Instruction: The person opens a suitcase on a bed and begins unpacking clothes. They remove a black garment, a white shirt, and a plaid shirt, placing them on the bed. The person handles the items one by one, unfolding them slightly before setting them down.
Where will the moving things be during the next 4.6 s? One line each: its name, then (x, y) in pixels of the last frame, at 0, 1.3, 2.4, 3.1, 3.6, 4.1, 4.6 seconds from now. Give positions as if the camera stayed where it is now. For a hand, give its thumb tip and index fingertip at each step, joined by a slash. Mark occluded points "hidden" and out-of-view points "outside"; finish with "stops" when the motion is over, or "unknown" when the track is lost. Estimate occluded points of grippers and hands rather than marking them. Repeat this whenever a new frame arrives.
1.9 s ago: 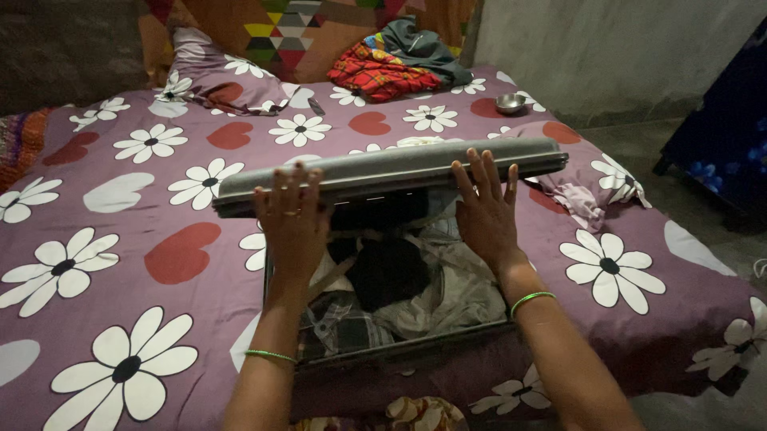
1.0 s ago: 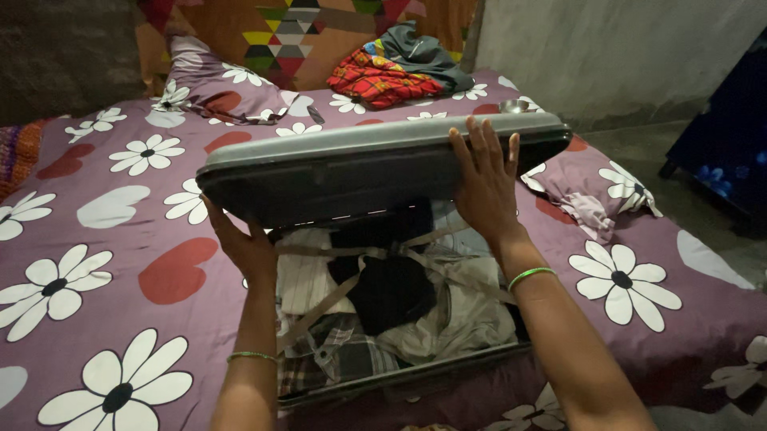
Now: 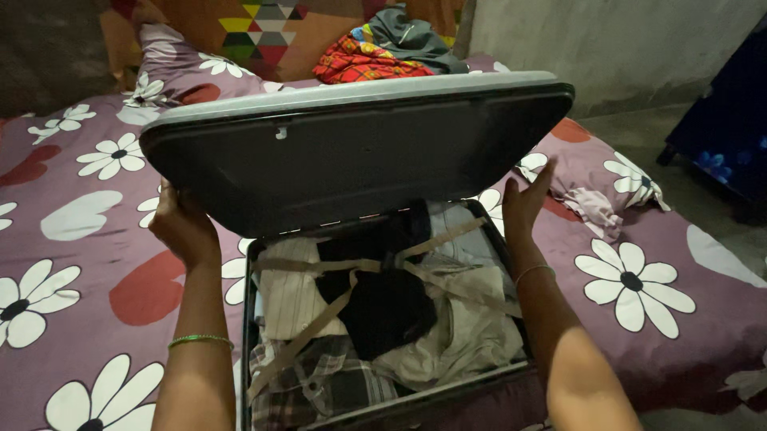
gray hard-shell suitcase: (366, 186) (354, 176) (351, 180) (352, 184) (351, 181) (359, 193) (359, 193)
left hand: (181, 187)/(173, 168) (240, 204)/(211, 177) (253, 183)/(219, 171) (266, 184)/(222, 182) (288, 199)/(245, 185) (354, 230)/(319, 202) (388, 269)/(357, 234)
right hand: (510, 179)/(555, 153) (475, 166)/(486, 144) (455, 170)/(477, 144) (443, 174)/(459, 152) (441, 179)/(453, 165) (426, 206)/(435, 191) (398, 243)/(404, 217)

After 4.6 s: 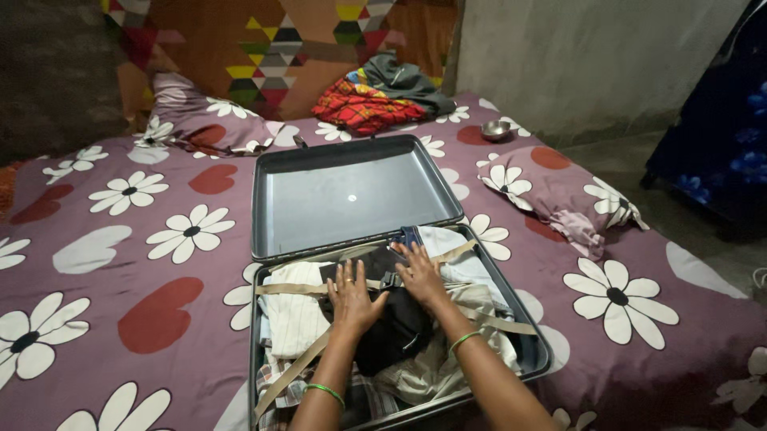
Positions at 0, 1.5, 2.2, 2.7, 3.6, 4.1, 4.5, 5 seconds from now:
beige buckle strap: (306, 290) (325, 290) (324, 293) (326, 295) (305, 322) (235, 325) (204, 414) (204, 414)
beige buckle strap: (485, 318) (465, 315) (453, 313) (449, 312) (484, 295) (556, 298) (529, 309) (529, 309)
left hand: (387, 293)/(357, 261) (386, 305)/(381, 294) (372, 304)/(372, 300) (361, 303)/(362, 297) (344, 337)/(341, 331) (156, 332)/(90, 335) (265, 357)/(232, 341) (372, 366)/(351, 339)
right hand: (396, 268)/(402, 244) (401, 296)/(402, 287) (390, 299)/(388, 289) (385, 298)/(386, 290) (456, 303)/(447, 295) (660, 262)/(677, 249) (536, 294)/(538, 279) (425, 322)/(423, 306)

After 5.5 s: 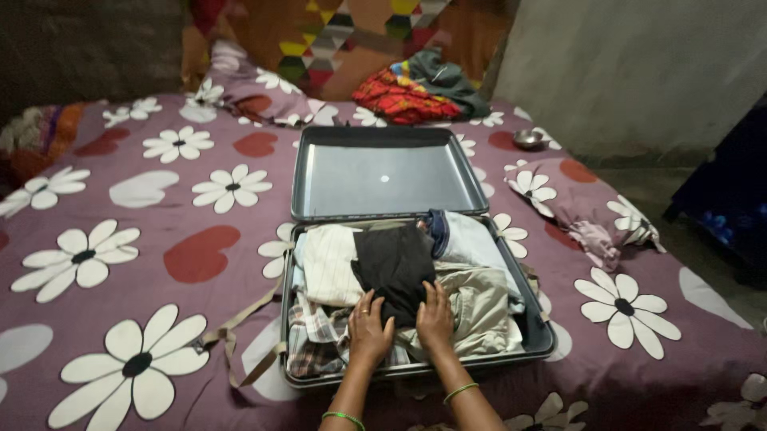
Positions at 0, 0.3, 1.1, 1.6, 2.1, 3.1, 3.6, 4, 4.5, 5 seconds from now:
black garment: (394, 269) (394, 269) (394, 276) (389, 275) (384, 281) (369, 287) (371, 292) (377, 270) (382, 298) (380, 297)
left hand: (392, 319)/(379, 297) (393, 322)/(380, 300) (389, 327)/(380, 305) (367, 313)/(365, 298) (367, 316)/(346, 295) (355, 331)/(344, 312) (355, 330)/(350, 312) (354, 297)/(351, 280) (339, 325)/(328, 311) (348, 326)/(329, 310)
right hand: (421, 304)/(428, 282) (422, 308)/(427, 286) (428, 281)/(439, 270) (397, 294)/(400, 271) (388, 352)/(372, 337) (340, 317)/(337, 311) (417, 270)/(434, 259) (447, 245)/(453, 232) (490, 292)/(494, 285) (465, 258)/(485, 252)

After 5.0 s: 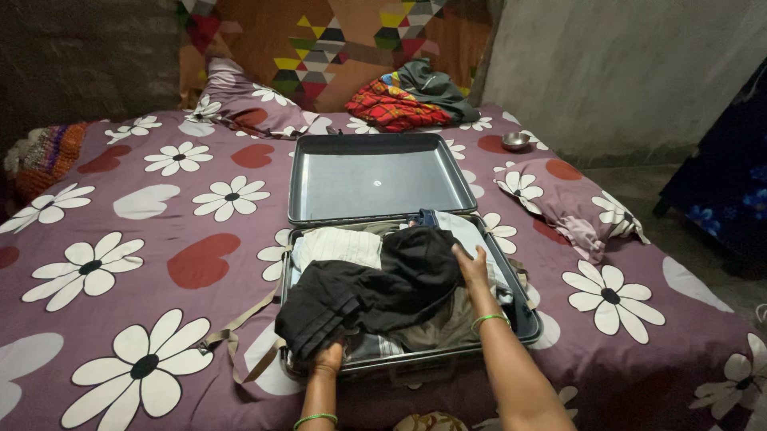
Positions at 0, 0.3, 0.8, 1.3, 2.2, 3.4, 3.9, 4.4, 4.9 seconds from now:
black garment: (375, 287) (385, 281) (406, 252) (401, 276) (396, 275) (399, 271) (408, 275) stops
left hand: (346, 315)/(327, 302) (347, 318)/(327, 302) (350, 285)/(330, 265) (314, 299)/(311, 281) (281, 274)/(281, 257) (307, 278)/(309, 269) (357, 286)/(369, 269) (332, 299)/(337, 273) (294, 280)/(305, 269)
right hand: (455, 246)/(474, 241) (467, 224)/(472, 208) (510, 219)/(524, 207) (508, 254)/(526, 249) (506, 255)/(507, 247) (483, 272)/(483, 268) (481, 322)/(478, 315) (485, 319)/(483, 312) (485, 320)/(484, 313)

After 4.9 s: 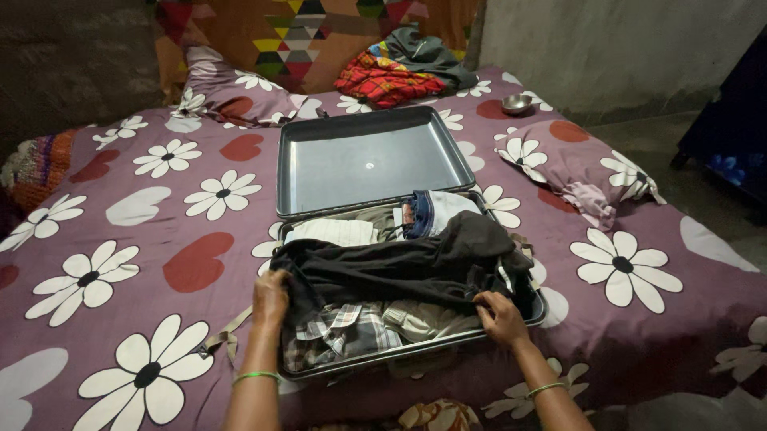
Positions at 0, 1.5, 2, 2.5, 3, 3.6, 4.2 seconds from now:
black garment: (395, 271) (388, 291) stops
left hand: (279, 284)/(289, 271) (244, 341)/(259, 331) (341, 319)/(349, 309) (348, 319)/(352, 310) (331, 280)/(334, 263) (332, 262)/(331, 261) (320, 239)/(313, 228)
right hand: (479, 309)/(477, 301) (503, 330)/(500, 323) (497, 314)/(478, 300) (534, 320)/(515, 310) (460, 263)/(448, 246) (469, 215)/(466, 208) (442, 243)/(427, 225)

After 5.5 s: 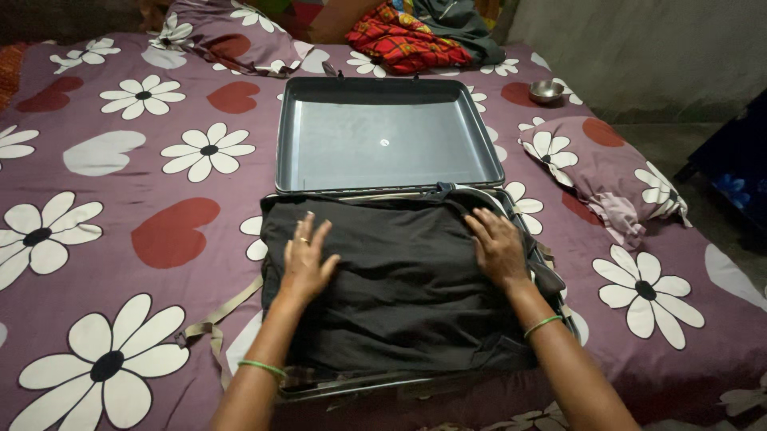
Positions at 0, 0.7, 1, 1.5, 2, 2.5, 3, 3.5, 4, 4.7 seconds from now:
black garment: (401, 285) (395, 286) (393, 286) (398, 285) (395, 286) (412, 299) (417, 296) (399, 304) (401, 286) (372, 308)
left hand: (337, 259)/(326, 222) (347, 282)/(342, 254) (346, 285)/(341, 257) (345, 285)/(342, 258) (343, 291)/(338, 263) (334, 318)/(329, 284) (281, 329)/(247, 313) (237, 344)/(222, 347) (284, 356)/(282, 346) (410, 339)/(413, 330)
right hand: (475, 239)/(470, 217) (522, 190)/(534, 171) (499, 221)/(493, 212) (487, 173)/(503, 148) (509, 320)/(501, 307) (572, 391)/(563, 383) (459, 396)/(452, 381) (461, 331)/(458, 323) (527, 297)/(536, 290) (412, 351)/(404, 344)

